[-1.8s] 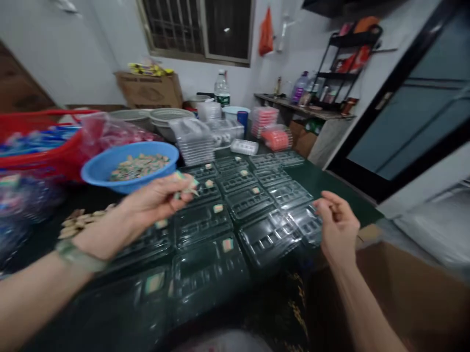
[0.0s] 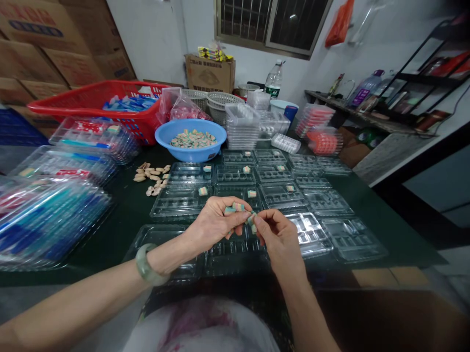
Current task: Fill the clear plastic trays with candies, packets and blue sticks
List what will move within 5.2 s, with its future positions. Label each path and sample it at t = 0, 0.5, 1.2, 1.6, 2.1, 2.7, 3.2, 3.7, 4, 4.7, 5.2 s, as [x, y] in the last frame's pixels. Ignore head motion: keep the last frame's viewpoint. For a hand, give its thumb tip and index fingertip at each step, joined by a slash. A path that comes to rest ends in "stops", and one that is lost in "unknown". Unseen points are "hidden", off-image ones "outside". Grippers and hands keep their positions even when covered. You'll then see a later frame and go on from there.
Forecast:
handful of striped candies: [235, 212] [229, 207] [211, 212] [214, 217] [216, 220] [224, 225] [223, 233] [217, 231] [218, 230] [218, 227] [215, 227]
green and orange striped candy: [251, 218] [258, 208] [292, 183] [292, 185] [292, 187] [288, 188] [285, 190] stops
green and orange striped candy: hidden hidden hidden hidden hidden hidden [230, 213] [233, 228] [235, 223] [237, 221] [232, 223]
left hand: [253, 214]/[252, 214] [245, 205]/[243, 208] [216, 203]/[221, 203] [221, 206]/[225, 207] [226, 209]/[227, 211] [234, 217]/[237, 219] [232, 224]/[236, 222] [231, 221]/[231, 219] stops
right hand: [257, 217]/[257, 222] [264, 209]/[262, 212] [294, 182]/[294, 184] [294, 184]/[293, 186] [294, 185]/[292, 188] [277, 185]/[272, 186] [235, 210]/[233, 217] [237, 227]/[236, 233] [239, 223]/[241, 228] [242, 220]/[243, 225] [236, 220]/[237, 226]

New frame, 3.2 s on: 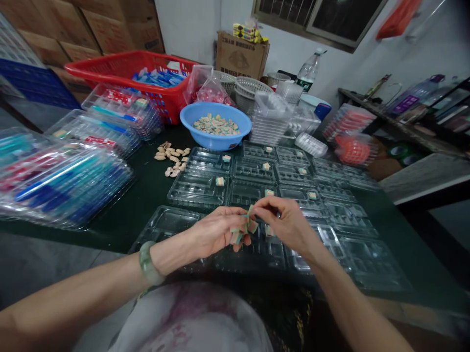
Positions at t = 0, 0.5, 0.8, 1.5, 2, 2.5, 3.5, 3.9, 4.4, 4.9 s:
handful of striped candies: [241, 231] [235, 227] [236, 227] [237, 223] [234, 223] [230, 222] [232, 218] [233, 220] [234, 226] [235, 235]
green and orange striped candy: [251, 211] [252, 228] [254, 224] [256, 221] [251, 222] [247, 221] [247, 229] [248, 229] [258, 223] [248, 227]
left hand: [252, 223]/[256, 222] [252, 220]/[250, 217] [252, 220]/[249, 219] [251, 219]/[250, 217] [252, 221]/[250, 221] [249, 220]/[248, 219] [249, 228]/[248, 222] [250, 227]/[248, 226] [244, 220]/[248, 214] [250, 231]/[247, 223]
right hand: [258, 209]/[254, 216] [256, 228]/[255, 233] [258, 223]/[259, 229] [262, 220]/[261, 226] [256, 219]/[255, 225] [253, 221]/[251, 225] [251, 227]/[249, 232] [251, 228]/[250, 232] [263, 223]/[261, 227] [253, 226]/[253, 230]

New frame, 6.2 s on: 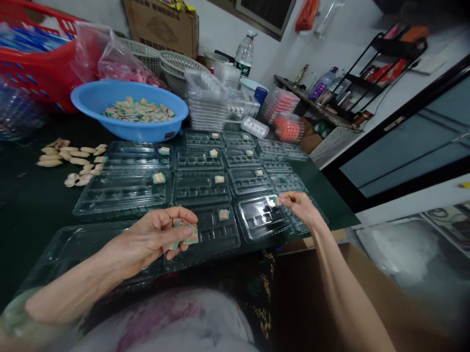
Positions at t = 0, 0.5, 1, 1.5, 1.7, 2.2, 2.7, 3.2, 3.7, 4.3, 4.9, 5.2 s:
handful of striped candies: [185, 236] [182, 236] [181, 235] [189, 232] [184, 236] [178, 232] [180, 239] [182, 225] [175, 219] stops
green and orange striped candy: hidden hidden hidden [202, 223] [199, 223] [199, 224] [198, 222] [193, 237] [183, 224] [181, 226] [183, 223] [185, 222]
left hand: [197, 229]/[196, 224] [193, 230]/[194, 225] [192, 228]/[194, 222] [203, 226]/[203, 220] [199, 224]/[200, 222] [194, 223]/[195, 224] [194, 218]/[193, 223] [183, 220]/[188, 207] [180, 216]/[185, 205] [180, 213]/[183, 203] [182, 214]/[189, 207] [183, 214]/[192, 208]
right hand: [280, 198]/[280, 202] [277, 200]/[275, 202] [277, 200]/[275, 202] [208, 228]/[210, 237] [206, 225]/[207, 235] [205, 223]/[204, 231] [203, 222]/[202, 228] [199, 234]/[198, 239] [189, 227]/[190, 231] [190, 229]/[189, 228] [189, 227]/[190, 226] [193, 227]/[194, 226]

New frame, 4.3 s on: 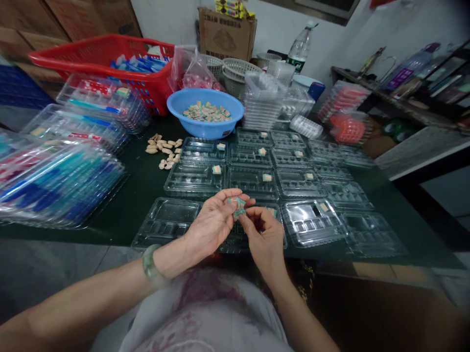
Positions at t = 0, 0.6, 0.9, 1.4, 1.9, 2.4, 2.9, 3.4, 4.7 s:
handful of striped candies: [235, 203] [236, 204] [236, 203] [238, 206] [245, 207] [245, 213] [243, 226] [245, 228] hidden
green and orange striped candy: [240, 211] [243, 209] [245, 209] [247, 210] [250, 211] [256, 214] [255, 218] [260, 220] [268, 221]
left hand: [242, 200]/[243, 192] [245, 201]/[250, 196] [245, 201]/[252, 197] [248, 204]/[253, 197] [248, 202]/[255, 195] [249, 201]/[257, 203] [256, 210]/[257, 222] [259, 216]/[262, 227] [269, 216]/[265, 232]
right hand: [246, 216]/[245, 215] [247, 214]/[247, 213] [250, 214]/[249, 214] [251, 214]/[250, 214] [254, 218]/[252, 206] [258, 223]/[261, 215] [256, 227]/[255, 212] [259, 229]/[258, 214] [266, 228]/[265, 215]

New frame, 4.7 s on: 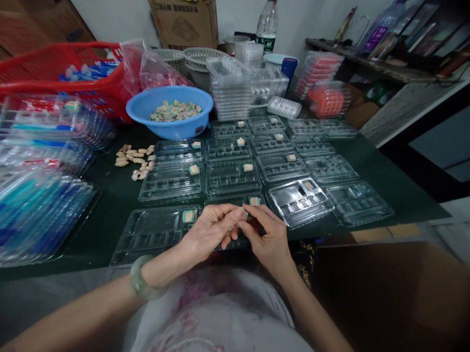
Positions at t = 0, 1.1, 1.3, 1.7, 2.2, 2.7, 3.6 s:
handful of striped candies: hidden [227, 216] [226, 215] [227, 214] [229, 225] [227, 214] [235, 215]
green and orange striped candy: [245, 214] [243, 214] [244, 214] [245, 213] [243, 215] [246, 213] [256, 214]
left hand: [244, 209]/[244, 225] [244, 213]/[246, 208] [246, 211]/[244, 210] [245, 209]/[240, 212] [242, 207]/[241, 215] [248, 211]/[245, 211] [245, 214]/[244, 212]
right hand: [244, 222]/[241, 208] [243, 224]/[243, 210] [244, 222]/[244, 210] [244, 223]/[244, 205] [247, 223]/[243, 212] [248, 221]/[249, 206] [262, 211]/[254, 216]

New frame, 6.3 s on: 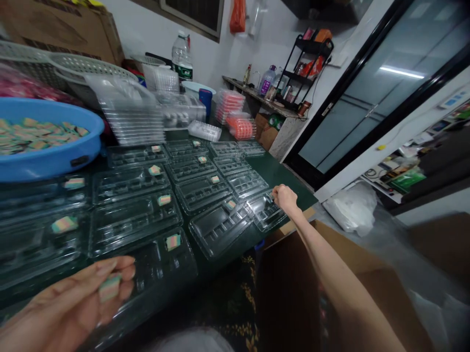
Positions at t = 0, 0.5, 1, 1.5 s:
handful of striped candies: hidden [119, 283] [104, 302] [99, 319]
right hand: [275, 193]/[275, 195] [188, 248]/[180, 238] [130, 295]/[112, 306] [129, 299]/[118, 302]

